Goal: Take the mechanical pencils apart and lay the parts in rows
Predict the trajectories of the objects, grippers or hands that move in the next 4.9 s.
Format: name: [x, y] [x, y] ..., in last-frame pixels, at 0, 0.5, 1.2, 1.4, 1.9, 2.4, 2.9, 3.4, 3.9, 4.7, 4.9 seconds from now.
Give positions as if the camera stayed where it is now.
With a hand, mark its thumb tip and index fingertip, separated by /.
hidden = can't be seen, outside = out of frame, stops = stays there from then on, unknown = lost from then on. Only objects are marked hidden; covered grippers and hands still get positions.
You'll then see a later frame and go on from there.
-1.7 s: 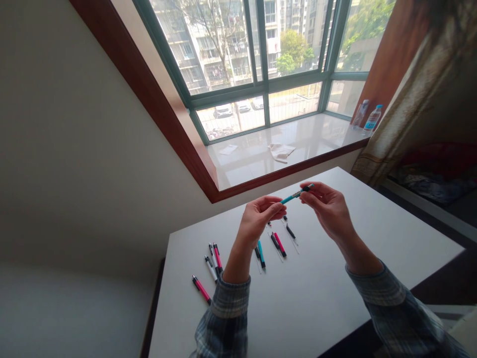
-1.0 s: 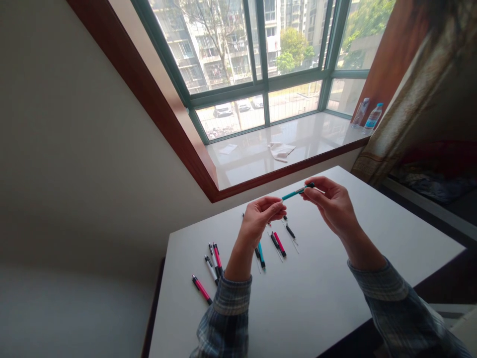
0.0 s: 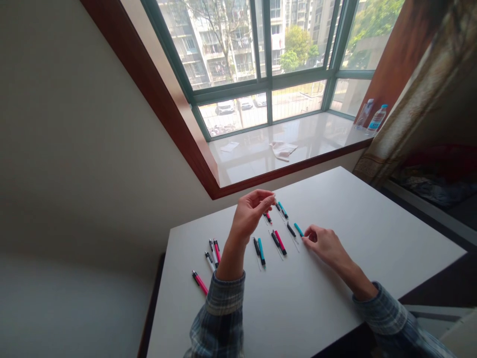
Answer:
pink pencil barrel: [200, 283] [200, 283] [200, 283] [200, 283] [200, 283] [200, 283] [200, 283] [200, 283] [200, 283] [206, 293] [199, 293]
black pencil grip section: [206, 299] [206, 299] [206, 299] [206, 299] [206, 299] hidden hidden hidden hidden [213, 305] [205, 315]
left hand: [278, 197]/[276, 198] [281, 199]/[279, 199] [292, 210]/[291, 210] [293, 213]/[294, 218] [283, 208]/[280, 200] [272, 203]/[272, 197] [273, 202]/[273, 198] [274, 203]/[274, 199] [277, 205]/[278, 201] [204, 279]/[202, 280] [201, 284]/[202, 281]
right hand: [304, 238]/[306, 239] [302, 239]/[302, 240] [300, 221]/[299, 219] [294, 217]/[292, 210] [291, 210]/[289, 209] [290, 223]/[288, 226] [292, 222]/[290, 223] [298, 228]/[298, 227] [298, 228]/[298, 228] [298, 224]/[308, 227] [302, 221]/[312, 226]

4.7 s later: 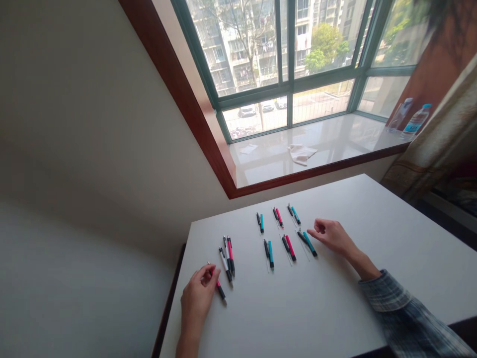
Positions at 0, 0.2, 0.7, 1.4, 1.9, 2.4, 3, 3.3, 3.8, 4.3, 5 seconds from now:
pink pencil barrel: [217, 282] [211, 281] [215, 273] [260, 194] [254, 188] [242, 219] [242, 215] [241, 215] [241, 216] [260, 210] [268, 193]
black pencil grip section: [222, 294] [215, 302] [213, 298] [270, 187] [245, 171] [210, 197] [215, 192] [216, 187] [213, 191] [242, 189] [257, 181]
small silver pencil tip: hidden hidden hidden [290, 184] [259, 164] [230, 202] [225, 206] [231, 200] [222, 206] [233, 196] [254, 203]
left hand: [217, 270]/[215, 270] [214, 274]/[215, 272] [219, 257]/[218, 246] [261, 201]/[255, 200] [257, 198]/[259, 191] [231, 203]/[258, 189] [230, 211]/[250, 216] [227, 206]/[248, 202] [229, 212]/[228, 211] [238, 203]/[236, 195] [261, 211]/[258, 199]
right hand: [309, 230]/[320, 235] [313, 228]/[323, 235] [308, 235]/[321, 235] [276, 190]/[269, 189] [269, 180]/[258, 185] [249, 210]/[249, 233] [240, 222]/[239, 234] [248, 213]/[243, 236] [236, 232]/[243, 229] [243, 221]/[253, 215] [263, 205]/[260, 202]

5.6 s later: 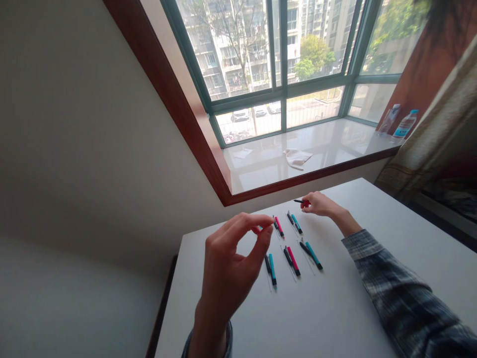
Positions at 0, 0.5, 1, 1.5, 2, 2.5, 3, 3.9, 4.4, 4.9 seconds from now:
pink pencil barrel: [306, 203] [301, 204] [297, 189] [281, 241] [279, 273] [271, 255] [266, 237] [263, 244] [265, 240] [263, 236]
black pencil grip section: [299, 201] [295, 203] [288, 180] [268, 221] [265, 255] [261, 236] [258, 222] [249, 232] [250, 227] [248, 226]
left hand: [271, 231]/[274, 226] [271, 232]/[278, 229] [267, 221]/[267, 206] [245, 221]/[272, 198] [252, 247]/[288, 272] [248, 223]/[259, 252] [251, 213]/[275, 215] [246, 230]/[255, 227] [241, 234]/[256, 216] [251, 227]/[250, 223]
right hand: [303, 210]/[303, 210] [299, 210]/[298, 209] [292, 188]/[285, 188] [279, 232]/[282, 270] [286, 268]/[289, 308] [266, 245]/[266, 275] [263, 240]/[264, 253] [263, 247]/[260, 251] [260, 247]/[259, 246] [259, 244]/[245, 236]

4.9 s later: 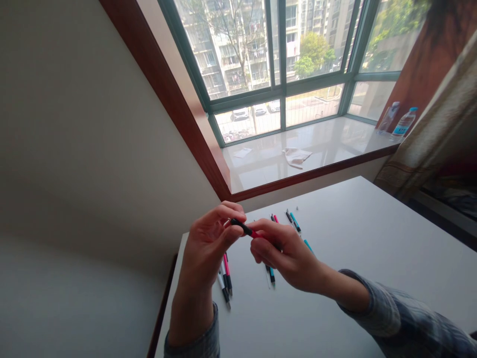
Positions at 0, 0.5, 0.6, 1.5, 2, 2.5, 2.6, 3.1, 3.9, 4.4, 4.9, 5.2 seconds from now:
pink pencil barrel: [256, 237] [257, 237] [257, 237] [262, 240] [275, 231] [278, 229] [278, 228] [273, 230] [271, 230] [269, 232] [263, 237] [303, 215]
black pencil grip section: [241, 227] [243, 225] [242, 227] [221, 213] [232, 210] [250, 216] [252, 217] [246, 221] [244, 226] [235, 236] [242, 247] [289, 216]
thin pencil refill tube: hidden hidden hidden [247, 231] [269, 217] [274, 215] [275, 214] [267, 217] [261, 218] [258, 219] [224, 212] [243, 213]
left hand: [244, 228]/[243, 224] [241, 228]/[255, 213] [239, 227]/[251, 222] [217, 211]/[221, 206] [233, 211]/[232, 203] [254, 219]/[250, 210] [257, 220]/[253, 212] [265, 224]/[263, 212] [267, 224]/[266, 220] [261, 221]/[261, 218] [219, 209]/[217, 205] [241, 208]/[237, 206]
right hand: [252, 244]/[240, 236] [255, 242]/[248, 251] [255, 243]/[244, 250] [244, 246]/[243, 249] [250, 239]/[253, 232] [253, 235]/[249, 226] [254, 233]/[250, 226] [252, 235]/[251, 236] [246, 245]/[249, 245] [243, 246]/[245, 241] [245, 251]/[245, 245] [292, 218]/[291, 216]

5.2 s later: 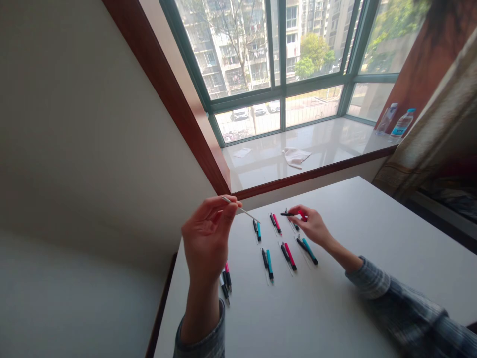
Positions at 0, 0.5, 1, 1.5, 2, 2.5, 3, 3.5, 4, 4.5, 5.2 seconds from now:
pink pencil barrel: [300, 213] [311, 213] [309, 212] [308, 211] [308, 211] [306, 211] [307, 210] [308, 209] [309, 218] [306, 233] [314, 219]
black pencil grip section: [287, 214] [304, 212] [302, 210] [302, 209] [301, 208] [300, 207] [300, 207] [302, 208] [305, 208] [313, 209] [313, 209]
thin pencil refill tube: [241, 209] [265, 216] [268, 215] [273, 216] [274, 216] [276, 217] [278, 218] [278, 218] [280, 219] [289, 227] [306, 223]
left hand: [239, 204]/[235, 202] [265, 212]/[261, 210] [267, 211]/[265, 209] [272, 211]/[270, 210] [272, 213]/[271, 210] [275, 214]/[272, 211] [277, 214]/[274, 212] [276, 214]/[274, 212] [279, 212]/[276, 210] [289, 216]/[289, 216] [281, 214]/[276, 212]
right hand: [290, 216]/[289, 214] [306, 216]/[310, 218] [303, 213]/[307, 217] [303, 212]/[307, 215] [302, 212]/[308, 215] [302, 211]/[306, 215] [302, 211]/[307, 214] [304, 211]/[307, 213] [295, 218]/[293, 219] [288, 238]/[286, 239] [309, 223]/[312, 225]

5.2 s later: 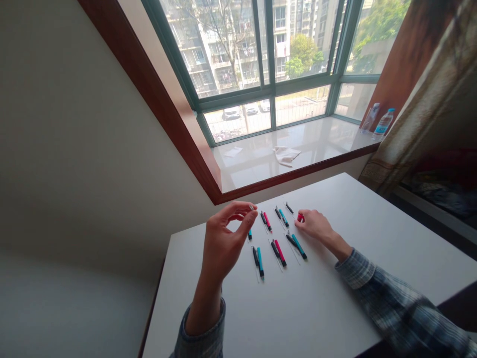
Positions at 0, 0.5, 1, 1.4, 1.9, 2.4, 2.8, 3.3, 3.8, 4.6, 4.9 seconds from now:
pink pencil barrel: [300, 217] [300, 218] [300, 217] [303, 214] [302, 211] [305, 208] [298, 215] [293, 221] [304, 208] stops
left hand: [260, 213]/[257, 212] [261, 214]/[260, 212] [261, 214]/[259, 212] [262, 216]/[260, 213] [264, 215]/[263, 214] [277, 222]/[276, 224] [271, 225]/[273, 229] [279, 231]/[278, 234] [274, 239]/[273, 243] [254, 252]/[256, 256] [255, 254]/[257, 257]
right hand: [296, 221]/[299, 222] [296, 220]/[299, 223] [294, 220]/[299, 221] [300, 214]/[297, 207] [294, 210]/[292, 209] [294, 207]/[293, 206] [285, 220]/[282, 218] [280, 228]/[278, 230] [293, 211]/[293, 213] [300, 208]/[297, 207] [300, 208]/[294, 207]

